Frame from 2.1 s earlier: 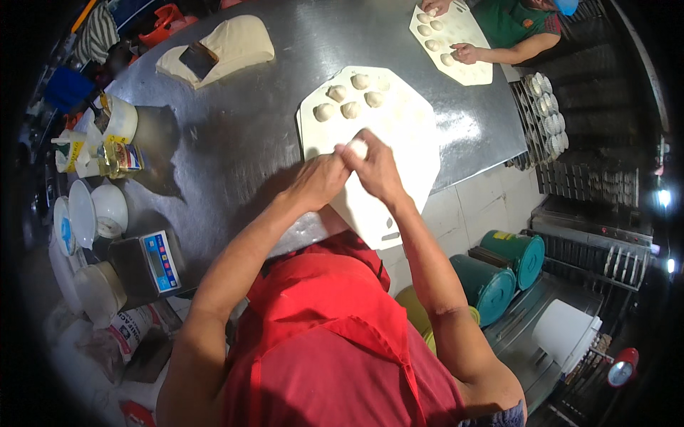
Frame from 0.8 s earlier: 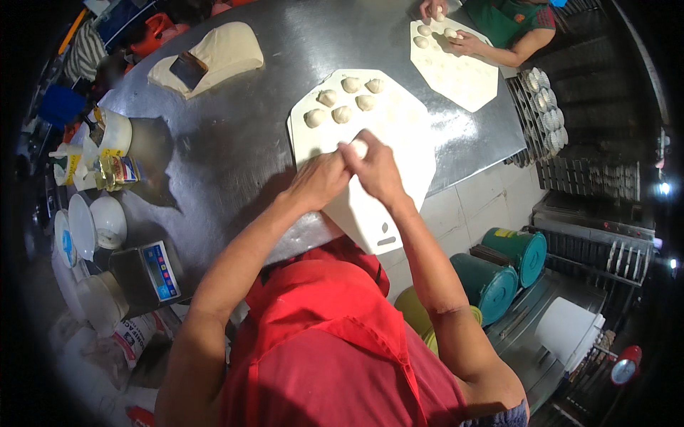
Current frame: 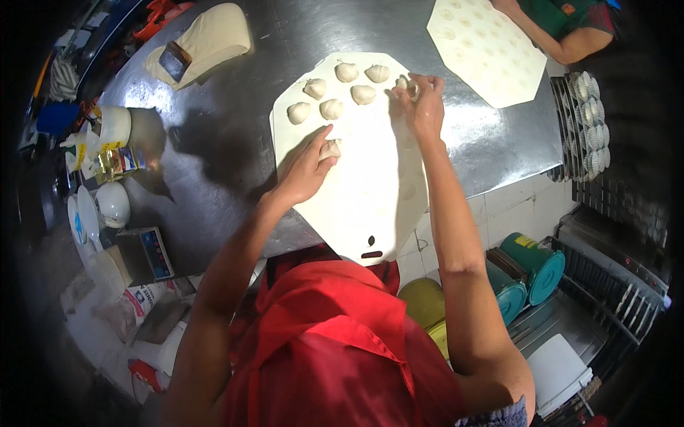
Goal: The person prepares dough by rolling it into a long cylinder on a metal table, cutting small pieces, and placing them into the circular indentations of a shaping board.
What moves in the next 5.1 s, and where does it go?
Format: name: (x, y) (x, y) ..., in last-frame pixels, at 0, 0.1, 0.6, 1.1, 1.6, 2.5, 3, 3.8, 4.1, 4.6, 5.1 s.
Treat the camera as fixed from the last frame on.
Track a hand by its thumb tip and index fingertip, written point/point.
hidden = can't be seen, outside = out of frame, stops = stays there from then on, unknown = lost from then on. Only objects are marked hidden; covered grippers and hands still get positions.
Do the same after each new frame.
short piece of dough: (330, 149) (329, 149) (312, 158) (297, 166) (305, 176) (257, 215) (263, 206) (217, 222) (221, 218) (273, 212) (306, 203)
small dough ball: hidden hidden (330, 161) (365, 126) (389, 104) (393, 104) (335, 139) (226, 236) (229, 233) (275, 243) (390, 104)
left hand: (329, 157)/(329, 126) (328, 159)/(326, 127) (329, 175)/(328, 167) (301, 174)/(303, 165) (307, 182)/(299, 152) (265, 224)/(265, 210) (283, 205)/(278, 200) (232, 228)/(236, 216) (235, 223)/(245, 207) (292, 227)/(290, 214) (310, 198)/(308, 170)
right hand: (394, 92)/(407, 83) (367, 115)/(376, 105) (311, 154)/(334, 156) (347, 164)/(346, 151) (387, 112)/(393, 101) (391, 148)/(396, 141) (339, 147)/(346, 126) (238, 241)/(237, 212) (244, 234)/(237, 214) (280, 247)/(286, 226) (394, 107)/(401, 99)

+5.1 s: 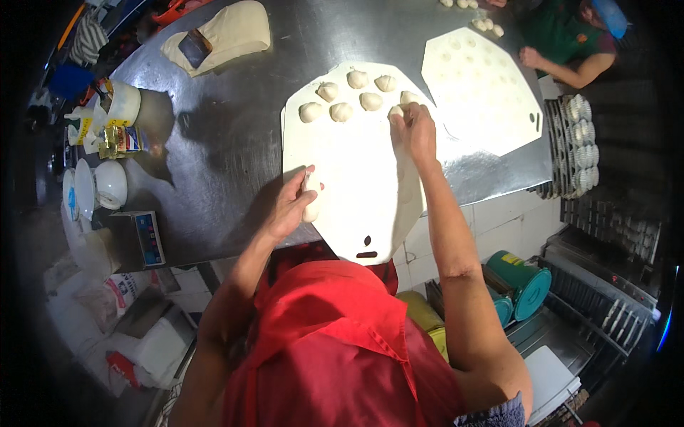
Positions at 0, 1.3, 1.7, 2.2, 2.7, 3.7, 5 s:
white shaping board with dough balls: (358, 155) (358, 155) (358, 155) (358, 155) (358, 155) (378, 167) (369, 143)
empty white shaping board: (482, 91) (482, 91) (482, 91) (482, 97) (485, 141) (465, 186) hidden
short piece of dough: (310, 197) hidden hidden hidden hidden (350, 252) hidden
small dough ball: hidden (282, 221) (423, 121) (430, 113) stops
left hand: (315, 193)/(314, 167) (342, 180)/(344, 167) (300, 221)/(303, 215) (291, 251)/(290, 253) (311, 245)/(312, 249) (367, 238)/(359, 254) (282, 178)/(282, 185)
right hand: (399, 116)/(407, 109) (310, 192)/(319, 175) (418, 128)/(425, 117) (489, 140)/(509, 130) (515, 216)/(512, 220) (445, 251)/(442, 247) (442, 134)/(448, 125)

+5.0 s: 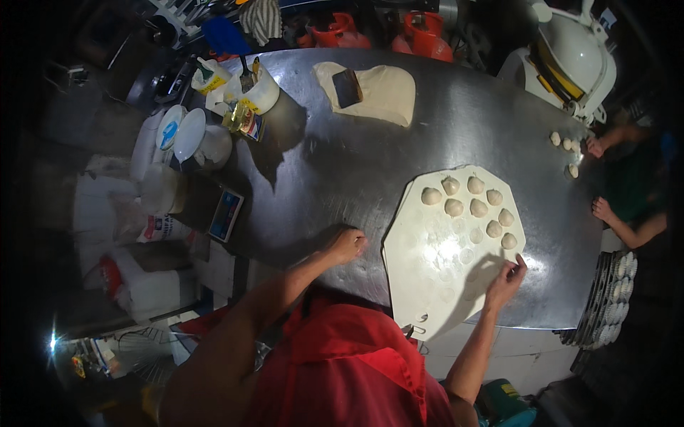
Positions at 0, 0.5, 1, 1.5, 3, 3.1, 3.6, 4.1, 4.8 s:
dough scraper: (346, 88) (346, 88) (363, 93) (336, 90) (351, 183) (358, 186) stops
short piece of dough: hidden hidden (344, 114) hidden (294, 231) hidden hidden hidden hidden
small dough ball: hidden hidden hidden hidden hidden hidden hidden (324, 240) (351, 246)
left hand: (368, 238)/(365, 243) (321, 147)/(322, 151) (348, 107)/(347, 110) (349, 112)/(345, 114) (289, 238)/(305, 211) (289, 236)/(307, 208) (293, 242)/(305, 244) (309, 243)/(322, 237) (343, 248)/(343, 240)
right hand: (508, 261)/(516, 255) (371, 125)/(376, 123) (364, 103)/(379, 93) (343, 95)/(349, 88) (334, 206)/(347, 208) (295, 218)/(308, 222) (281, 229)/(290, 222) (305, 240)/(326, 238) (330, 236)/(342, 244)

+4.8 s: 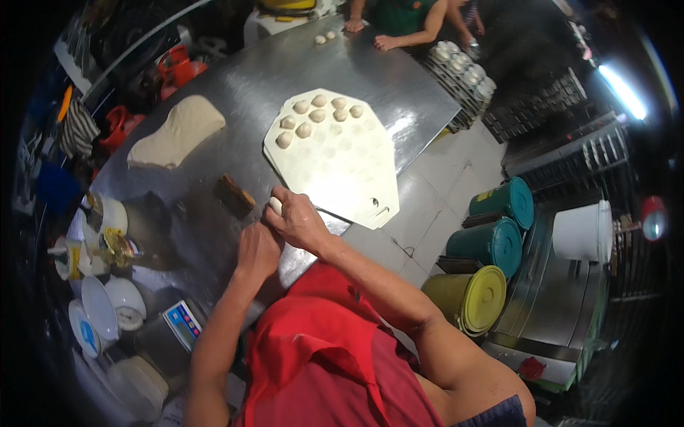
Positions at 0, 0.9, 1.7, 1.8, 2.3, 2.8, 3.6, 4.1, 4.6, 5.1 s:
dough scraper: (235, 196) (235, 196) (235, 196) (235, 196) (235, 196) (235, 196) (251, 155) (185, 208) (188, 106) (186, 143)
large slab of dough: (180, 133) (180, 133) (180, 133) (180, 133) (178, 142) (178, 188) (188, 238) (178, 241) (178, 229) (180, 229)
short piece of dough: hidden (263, 268) (140, 172) (130, 169) hidden hidden hidden hidden hidden hidden
small dough ball: (276, 205) (334, 130) stops
left hand: (274, 229)/(268, 228) (264, 267)/(255, 262) (140, 171)/(134, 173) (129, 167)/(127, 171) (154, 144)/(159, 146) (158, 216)/(159, 208) (193, 222)/(171, 210) (187, 213)/(157, 211) (189, 200)/(161, 197) (188, 200)/(161, 200)
right hand: (258, 216)/(270, 215) (280, 177)/(290, 167) (244, 122)/(246, 124) (238, 99)/(235, 104) (181, 117)/(185, 128) (184, 190)/(181, 188) (244, 158)/(251, 150) (192, 206)/(185, 202) (181, 106)/(181, 100) (193, 147)/(193, 143)

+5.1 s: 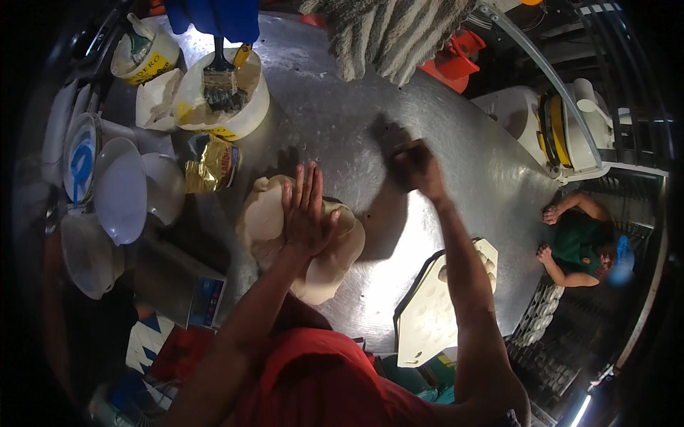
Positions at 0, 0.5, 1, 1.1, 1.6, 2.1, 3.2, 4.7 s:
dough scraper: (395, 149) (380, 225) (378, 264) (379, 264) (378, 262) (366, 264) (361, 301) (329, 251)
rolled dough strip: hidden hidden hidden hidden hidden hidden (306, 300) (329, 306)
left hand: (337, 211)/(313, 170) (343, 225)/(323, 188) (368, 231)/(348, 193) (367, 245)/(348, 208) (345, 263)/(315, 230) (287, 250)/(263, 241) (297, 311)/(282, 291) (326, 303)/(325, 288)
right hand: (394, 162)/(397, 153) (379, 223)/(389, 216) (380, 258)/(383, 252) (381, 258)/(384, 250) (382, 257)/(384, 251) (364, 270)/(373, 250) (360, 301)/(369, 284) (338, 297)/(371, 275)

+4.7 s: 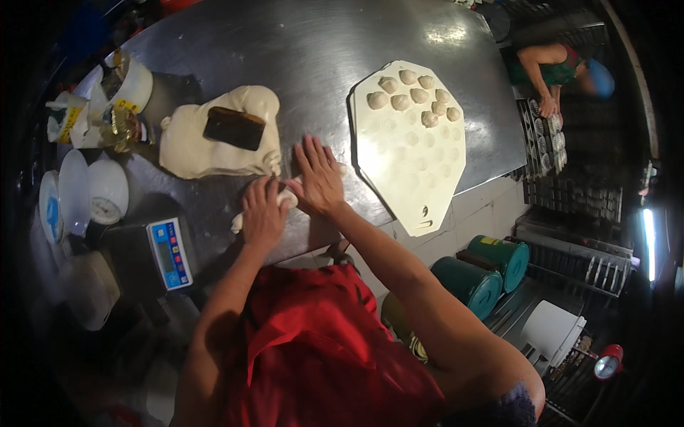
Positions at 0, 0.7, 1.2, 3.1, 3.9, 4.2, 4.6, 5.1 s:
rolled dough strip: (286, 199) (298, 199) hidden (337, 168) (356, 155) (358, 157) (351, 163) (342, 170)
small dough ball: hidden (318, 188) (345, 156) (379, 124) stops
small dough ball: hidden hidden hidden hidden hidden hidden (371, 175) (385, 159)
left hand: (284, 199)/(274, 183) (313, 202)/(304, 191) (336, 182)/(326, 174) (339, 174)/(333, 141) (359, 161)/(356, 146) (353, 165)/(357, 136) (363, 188)/(353, 187) (349, 174)/(338, 167)
right hand: (287, 181)/(304, 142) (315, 192)/(310, 177) (334, 160)/(340, 164) (366, 151)/(368, 137) (408, 135)/(414, 121) (408, 119)/(414, 114) (366, 174)/(375, 173) (382, 165)/(384, 153)

